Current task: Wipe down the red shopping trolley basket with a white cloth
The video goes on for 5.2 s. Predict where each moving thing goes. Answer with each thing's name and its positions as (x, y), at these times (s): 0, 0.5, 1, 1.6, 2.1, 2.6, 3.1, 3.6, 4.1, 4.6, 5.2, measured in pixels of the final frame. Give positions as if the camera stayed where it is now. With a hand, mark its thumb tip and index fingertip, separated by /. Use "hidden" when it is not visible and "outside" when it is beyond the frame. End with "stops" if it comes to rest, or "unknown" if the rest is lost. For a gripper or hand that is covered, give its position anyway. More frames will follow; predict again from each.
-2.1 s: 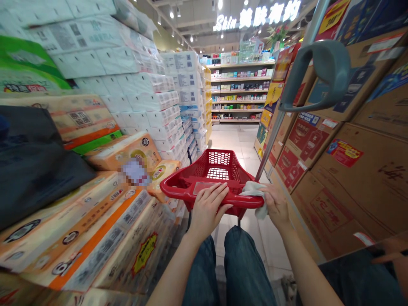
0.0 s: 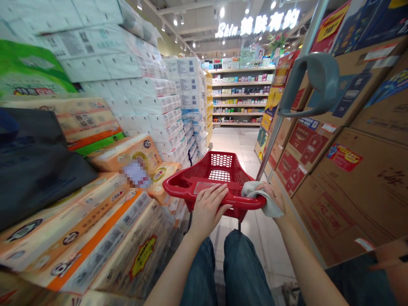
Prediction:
red shopping trolley: (219, 179) (218, 180) (217, 178) (216, 178) (216, 178) (216, 177) (219, 177) (236, 178) (246, 187) (250, 194) (252, 195)
white cloth: (260, 195) (235, 187) (256, 192) (247, 193) (253, 186) (240, 190) (241, 187) (219, 189) (237, 202) (223, 135) (214, 169)
left hand: (230, 205)/(230, 189) (228, 201)/(231, 186) (231, 204)/(230, 188) (229, 205)/(229, 189) (229, 200)/(229, 185) (223, 200)/(225, 185) (216, 189)/(217, 182) (210, 186)/(214, 180) (210, 197)/(215, 186) (210, 194)/(219, 184) (215, 195)/(216, 183)
right hand: (266, 186)/(257, 193) (231, 196)/(230, 188) (264, 189)/(257, 194) (250, 199)/(244, 197) (260, 190)/(253, 191) (243, 194)/(237, 191) (246, 191)/(243, 194) (220, 202)/(215, 193) (245, 206)/(244, 195) (232, 126)/(224, 115) (218, 162)/(218, 160)

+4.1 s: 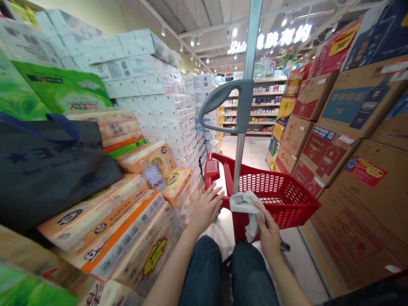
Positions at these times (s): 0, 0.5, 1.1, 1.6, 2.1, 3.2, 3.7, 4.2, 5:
red shopping trolley: (256, 194) (260, 201) (262, 202) (261, 205) (261, 204) (256, 201) (253, 198) stops
white cloth: (247, 208) (235, 144) (226, 175) (225, 156) hidden (227, 156) (227, 180) (227, 191) (227, 182)
left hand: (221, 201)/(226, 191) (221, 200)/(229, 189) (225, 201)/(227, 189) (221, 196)/(216, 180) (221, 195)/(215, 178) (222, 198)/(216, 183) (222, 200)/(216, 185) stops
right hand: (255, 213)/(254, 202) (244, 137)/(237, 128) (230, 169)/(230, 167) (231, 149)/(229, 147) unknown

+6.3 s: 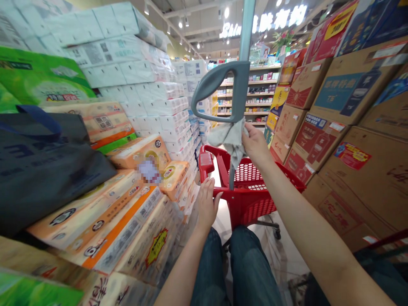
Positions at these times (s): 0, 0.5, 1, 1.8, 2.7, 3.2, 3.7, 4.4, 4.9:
white cloth: (229, 139) (228, 188) (229, 140) (229, 141) (228, 149) (227, 177) (227, 175) (228, 140) (228, 188)
right hand: (234, 133)/(229, 130) (231, 186)/(227, 179) (235, 135)/(231, 132) (236, 137)/(231, 134) (233, 144)/(230, 141) (231, 172)/(228, 168) (231, 172)/(228, 168) (235, 135)/(230, 133) (232, 182)/(229, 176)

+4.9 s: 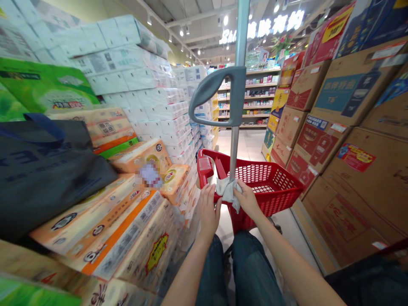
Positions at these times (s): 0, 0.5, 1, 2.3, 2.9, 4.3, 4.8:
red shopping trolley: (250, 188) (252, 189) (251, 191) (248, 188) (249, 190) (254, 181) (250, 179)
white cloth: (228, 191) (226, 162) (228, 183) (228, 174) (229, 148) (255, 193) (255, 196)
left hand: (220, 198)/(216, 186) (221, 198)/(217, 186) (221, 199)/(217, 186) (222, 200)/(219, 187) (222, 199)/(219, 186) (238, 201)/(246, 191) (237, 198)/(246, 188)
right hand: (232, 186)/(229, 179) (233, 157)/(228, 152) (233, 176)/(229, 172) (234, 169)/(229, 164) (235, 144)/(230, 140) (249, 202)/(254, 193) (248, 203)/(254, 195)

